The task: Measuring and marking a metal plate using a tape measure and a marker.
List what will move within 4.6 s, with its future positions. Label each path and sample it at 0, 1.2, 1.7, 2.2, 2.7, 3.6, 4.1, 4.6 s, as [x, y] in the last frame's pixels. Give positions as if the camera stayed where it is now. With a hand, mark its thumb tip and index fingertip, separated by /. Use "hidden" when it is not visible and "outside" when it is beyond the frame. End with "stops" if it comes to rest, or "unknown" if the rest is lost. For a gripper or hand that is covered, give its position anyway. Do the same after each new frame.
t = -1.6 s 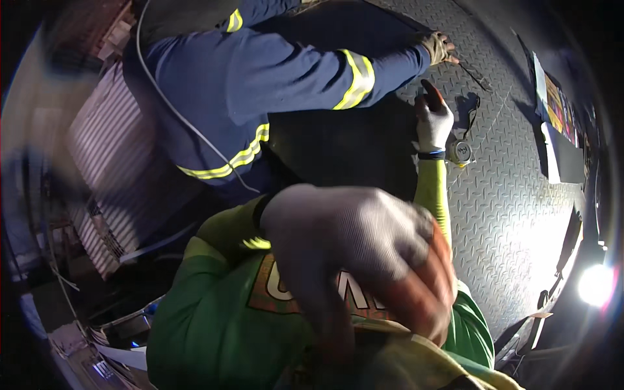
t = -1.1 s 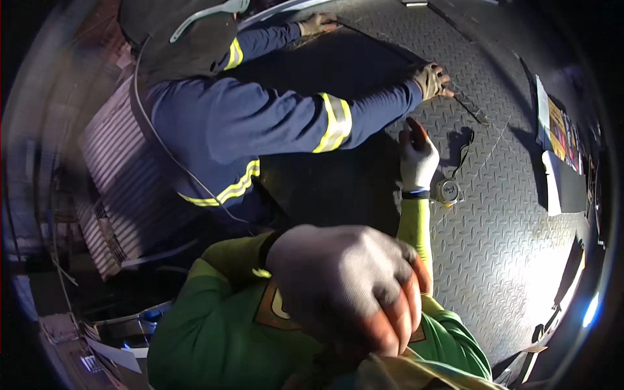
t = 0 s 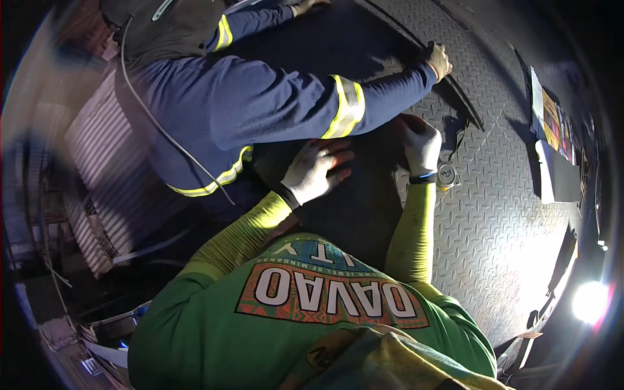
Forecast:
right hand: [399, 122]/[404, 120] [384, 151]/[383, 146] stops

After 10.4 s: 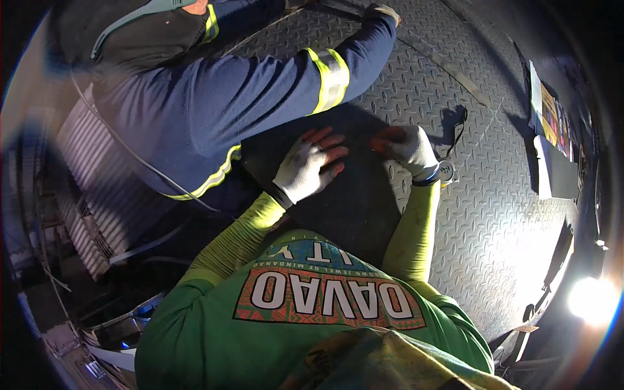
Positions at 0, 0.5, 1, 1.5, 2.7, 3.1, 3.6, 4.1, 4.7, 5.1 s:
tape measure with wrist strap: [446, 172] [446, 172] [446, 172] [446, 172] [446, 172] [449, 171] [402, 191] [369, 199] stops
flat rectangular chalk marker: hidden hidden hidden hidden hidden hidden hidden [423, 266] [423, 259] [434, 258]
left hand: [340, 166]/[343, 152] [340, 166]/[344, 152] [340, 167]/[344, 154] [340, 166]/[344, 152] [339, 169]/[343, 155] [446, 174]/[442, 149] [400, 197]/[399, 167] [375, 203]/[373, 175] [378, 204]/[373, 176] [413, 177]/[416, 154]
right hand: [379, 145]/[376, 142] [380, 146]/[377, 142] [380, 147]/[377, 142] [378, 146]/[377, 142] [383, 247]/[373, 237] [430, 249]/[428, 231] [427, 256]/[431, 244] [420, 258]/[422, 249] [422, 255]/[425, 244] [432, 247]/[440, 233]

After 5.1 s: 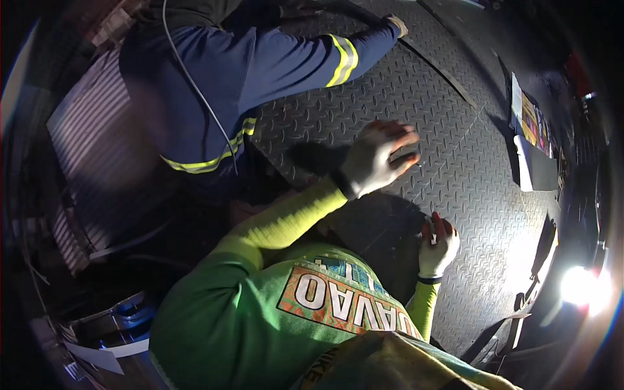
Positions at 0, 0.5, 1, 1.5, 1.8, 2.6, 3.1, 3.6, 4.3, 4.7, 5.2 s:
left hand: [411, 156]/[413, 135] [428, 109]/[427, 104] [432, 112]/[428, 107] stops
right hand: [426, 230]/[433, 215] [432, 230]/[445, 216] [434, 231]/[446, 221] [433, 231]/[446, 220] [461, 218]/[470, 207] [475, 114]/[480, 107] stops

